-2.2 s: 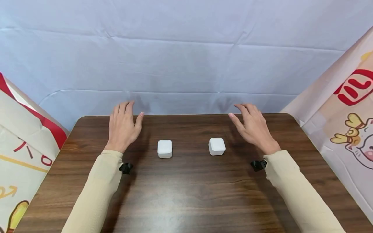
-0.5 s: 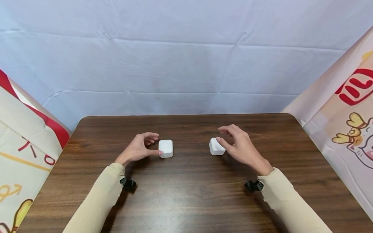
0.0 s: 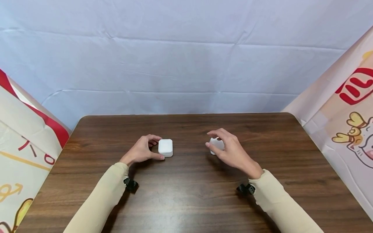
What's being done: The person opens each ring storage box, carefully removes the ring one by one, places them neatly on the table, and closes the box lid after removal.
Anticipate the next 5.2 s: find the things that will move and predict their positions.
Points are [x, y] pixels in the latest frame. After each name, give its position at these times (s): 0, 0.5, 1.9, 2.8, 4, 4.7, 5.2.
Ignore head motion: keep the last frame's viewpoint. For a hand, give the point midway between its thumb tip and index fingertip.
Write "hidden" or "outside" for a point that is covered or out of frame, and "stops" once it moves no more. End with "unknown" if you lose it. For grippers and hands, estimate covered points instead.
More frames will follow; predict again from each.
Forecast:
right hand: [211, 140] [201, 145] [175, 147] [172, 148] [171, 148] [172, 147] [173, 145]

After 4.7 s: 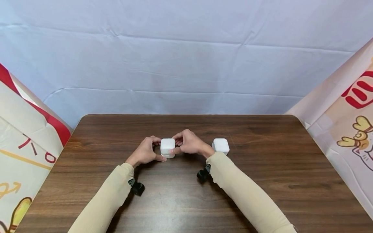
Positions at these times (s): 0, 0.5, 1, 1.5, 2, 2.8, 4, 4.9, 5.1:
right hand: [174, 148] [175, 145] [175, 142] [174, 140] [175, 139] [179, 147] [174, 149] stops

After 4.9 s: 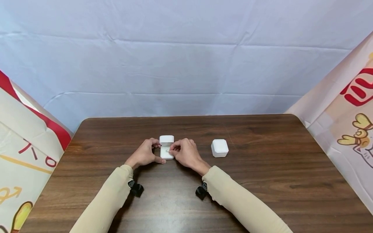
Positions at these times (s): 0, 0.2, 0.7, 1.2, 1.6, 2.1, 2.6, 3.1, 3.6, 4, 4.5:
silver ring: [167, 151] [168, 153] [169, 157] [171, 165] [172, 170] stops
right hand: [174, 152] [174, 152] [176, 158] [176, 167] [178, 171] [179, 171] [178, 171] [179, 171] [181, 160] [180, 146] [178, 140]

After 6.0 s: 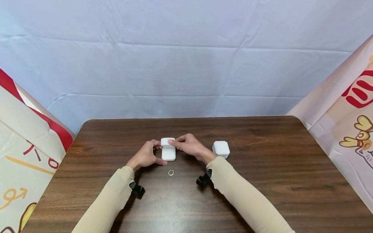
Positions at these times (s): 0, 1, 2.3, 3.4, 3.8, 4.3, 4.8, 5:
left hand: [170, 156] [171, 156] [171, 156] [171, 155] [170, 154] [170, 153] [176, 143] [186, 142]
right hand: [175, 143] [176, 145] [176, 149] [176, 151] [177, 152] [188, 149] [214, 141] [225, 142]

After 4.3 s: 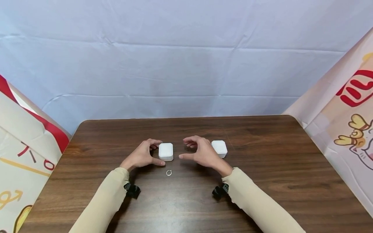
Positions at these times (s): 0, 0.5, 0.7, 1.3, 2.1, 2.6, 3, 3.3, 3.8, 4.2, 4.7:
left hand: [168, 153] [174, 143] [183, 142] [206, 142] [219, 145] [220, 146] stops
right hand: [186, 148] [212, 141] [222, 141] [233, 152] [226, 151] [223, 152] stops

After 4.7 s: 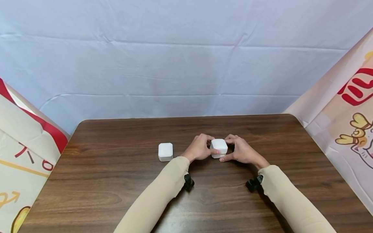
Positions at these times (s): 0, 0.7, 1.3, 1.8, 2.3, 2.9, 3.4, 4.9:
left hand: [222, 145] [222, 144] [221, 142] [220, 140] [220, 139] [218, 135] [217, 140] [221, 150]

